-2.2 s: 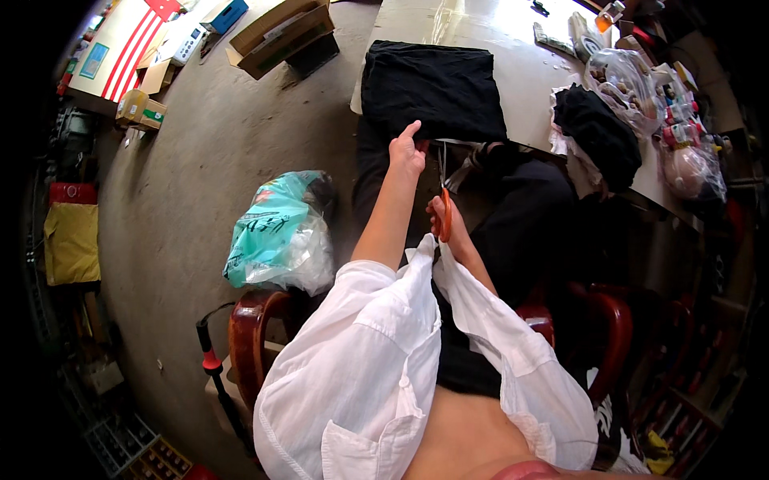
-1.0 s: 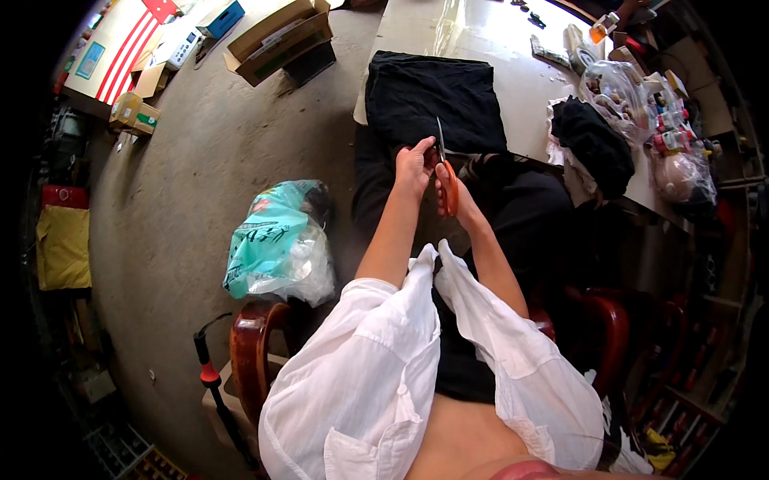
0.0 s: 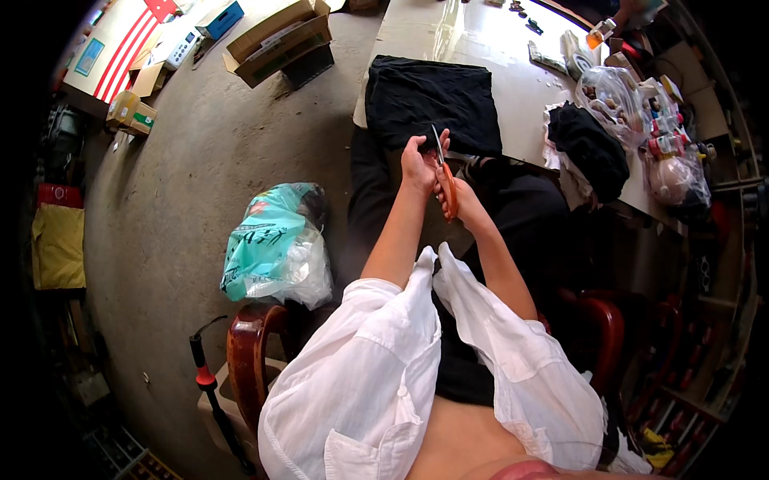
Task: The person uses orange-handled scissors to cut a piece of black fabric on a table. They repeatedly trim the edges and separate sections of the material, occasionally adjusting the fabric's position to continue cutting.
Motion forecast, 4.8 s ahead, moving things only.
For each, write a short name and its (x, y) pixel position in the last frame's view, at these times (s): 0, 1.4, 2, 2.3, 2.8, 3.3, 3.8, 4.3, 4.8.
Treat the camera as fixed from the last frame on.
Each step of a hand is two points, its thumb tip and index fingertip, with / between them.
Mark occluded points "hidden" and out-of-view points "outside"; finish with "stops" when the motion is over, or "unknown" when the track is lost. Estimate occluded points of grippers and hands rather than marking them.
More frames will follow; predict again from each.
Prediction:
orange-handled scissors: (445, 172) (448, 146) (450, 137) (452, 132) (450, 128) stops
folded black fabric: (431, 104) (429, 108) (427, 113) (426, 113) (425, 114) stops
left hand: (423, 132)/(433, 134) (433, 136)/(442, 141) (433, 145)/(437, 152) (435, 152)/(436, 159) (434, 155)/(437, 159) (441, 160)/(437, 163) (439, 165)/(440, 160) (434, 172)/(437, 170) (434, 174)/(438, 172)
right hand: (441, 172)/(437, 190) (445, 139)/(445, 166) (443, 125)/(448, 153) (450, 112)/(444, 149) (442, 110)/(446, 138) (446, 106)/(451, 139) (444, 104)/(448, 134) (458, 102)/(443, 142) (444, 104)/(448, 135)

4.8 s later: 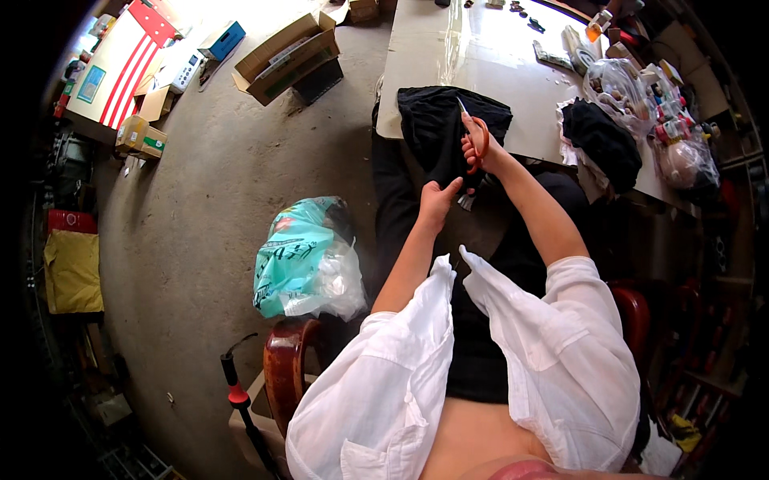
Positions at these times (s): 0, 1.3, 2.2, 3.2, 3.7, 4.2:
orange-handled scissors: (472, 128) (522, 134) (493, 150) (481, 112) (476, 112) (475, 111)
folded black fabric: (447, 127) (473, 105) (480, 114) (473, 116) stops
left hand: (460, 179)/(463, 177) (428, 130)/(431, 131) (454, 119)/(452, 112) (467, 108)/(458, 109) (462, 108)/(458, 105) (462, 108)/(458, 103)
right hand: (465, 110)/(471, 140) (535, 117)/(508, 133) (497, 141)/(484, 168) (480, 100)/(477, 128) (472, 104)/(476, 131) (465, 107)/(478, 132)

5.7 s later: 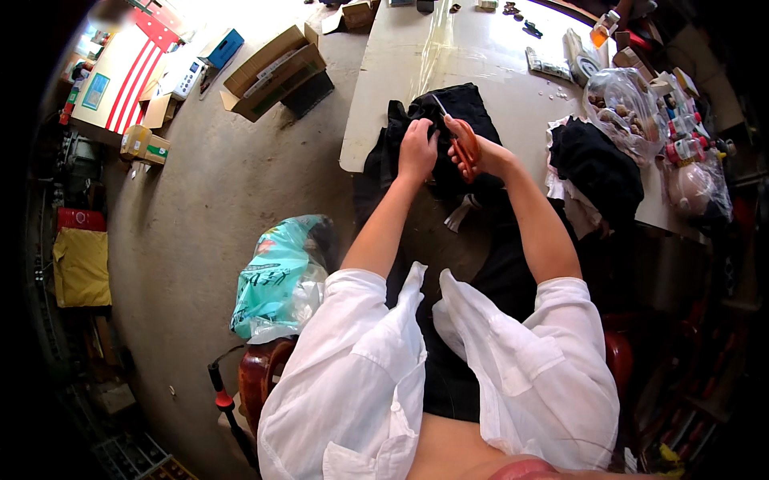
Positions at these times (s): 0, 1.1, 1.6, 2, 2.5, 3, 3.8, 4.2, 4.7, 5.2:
orange-handled scissors: (458, 134) (492, 132) (482, 131) (454, 123) (453, 114) (460, 103) (472, 88) (484, 81) (494, 84) (503, 87)
folded black fabric: (442, 128) (450, 134) (446, 134) (440, 134) (442, 128) (447, 128) (445, 110) (438, 91) (448, 90) (447, 91)
left hand: (437, 132)/(430, 124) (436, 120)/(434, 113) (432, 106)/(429, 105) (433, 104)/(431, 104) (442, 117)/(430, 109) (452, 101)/(436, 90) (454, 108)/(444, 94) (463, 88)/(462, 65) (476, 82)/(472, 63) (481, 76)/(481, 65)
right hand: (448, 124)/(453, 153) (483, 133)/(500, 157) (479, 128)/(481, 158) (448, 104)/(450, 142) (451, 96)/(451, 133) (458, 84)/(453, 117) (480, 72)/(462, 103) (498, 70)/(472, 101) (504, 74)/(480, 102) (524, 68)/(485, 99)

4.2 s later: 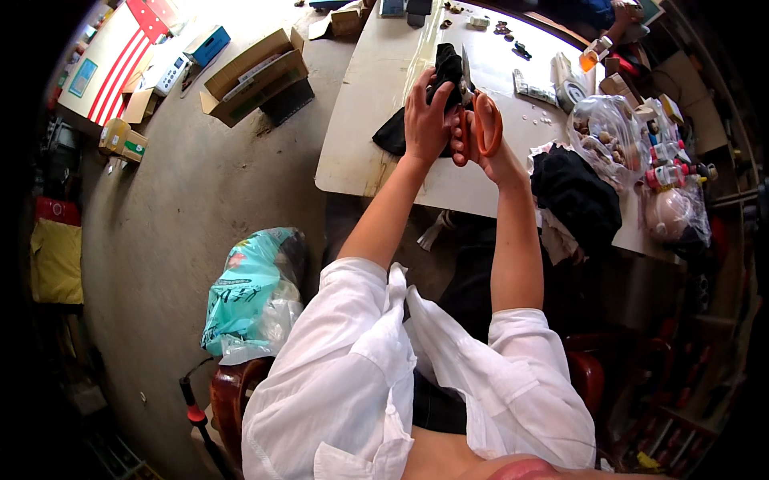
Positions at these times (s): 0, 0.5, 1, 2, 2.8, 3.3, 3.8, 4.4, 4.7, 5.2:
orange-handled scissors: (472, 106) (485, 109) (492, 113) (494, 112) (513, 115) (499, 114) (491, 123) (487, 127) (492, 130) (496, 125)
folded black fabric: (423, 112) (433, 111) (431, 112) (437, 122) (459, 104) (439, 134) (435, 131) (429, 123) (427, 107) (425, 118)
left hand: (448, 109)/(450, 86) (462, 104)/(461, 84) (468, 98)/(469, 87) (439, 108)/(445, 108) (463, 92)/(466, 89) (449, 130)/(451, 128) (439, 128)/(443, 124) (408, 110)/(421, 106) (409, 93)/(420, 90) (406, 110)/(417, 107)
right hand: (489, 96)/(457, 125) (495, 100)/(466, 127) (515, 95)/(471, 124) (511, 101)/(477, 128) (541, 110)/(491, 116) (506, 101)/(480, 122) (492, 105)/(468, 127) (501, 104)/(475, 130) (512, 111)/(458, 131) (514, 112)/(462, 122)

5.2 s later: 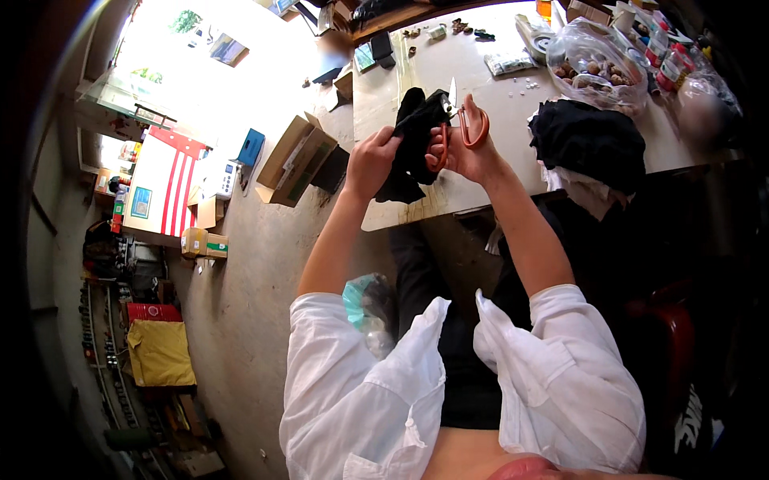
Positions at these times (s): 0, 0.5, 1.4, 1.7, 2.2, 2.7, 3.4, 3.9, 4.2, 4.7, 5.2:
orange-handled scissors: (458, 120) (459, 170) (463, 147) (477, 138) (484, 135) (489, 139) stops
folded black fabric: (411, 143) (429, 162) (425, 160) (425, 165) (418, 166) (443, 168) (473, 237) (485, 200) (575, 140) (589, 141) (592, 136)
left hand: (393, 145)/(400, 138) (420, 176)/(426, 174) (426, 185)/(428, 178) (424, 184)/(426, 178) (403, 163)/(406, 156) (475, 200)/(475, 186) (389, 237)/(447, 218) (458, 196)/(459, 180) (531, 124)/(527, 115) (545, 134)/(528, 119) (587, 163)/(580, 150)
right hand: (475, 99)/(438, 132) (471, 145)/(444, 177) (476, 129)/(459, 156) (482, 116)/(476, 143) (474, 138)/(493, 126) (454, 144)/(470, 146) (477, 221)/(478, 208) (538, 251)/(529, 229) (633, 149)/(628, 131) (639, 128)/(646, 123) (598, 158)/(605, 152)

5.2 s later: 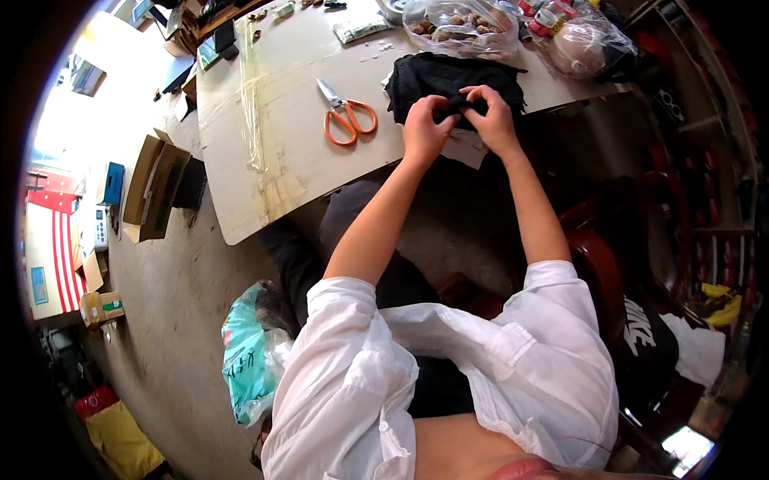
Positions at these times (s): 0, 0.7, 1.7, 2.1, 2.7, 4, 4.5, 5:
orange-handled scissors: (342, 113) (342, 113) (342, 113) (342, 113) (342, 113) (342, 113) (343, 106) (328, 140)
small black fabric piece: hidden (458, 87) (221, 175) (246, 169) (250, 180) stops
left hand: (453, 115)/(444, 103) (445, 93)/(449, 68) (150, 133)/(154, 134) (232, 111)/(224, 108) (304, 163)/(294, 153) (300, 161)/(298, 159) (482, 440)/(472, 443) (371, 323)/(378, 331)
right hand: (465, 108)/(473, 100) (496, 96)/(498, 91) (298, 141)/(293, 118) (281, 168)/(291, 153) (422, 95)/(425, 87) (399, 107)/(409, 108) (352, 128)/(365, 107) (327, 130)/(336, 154)

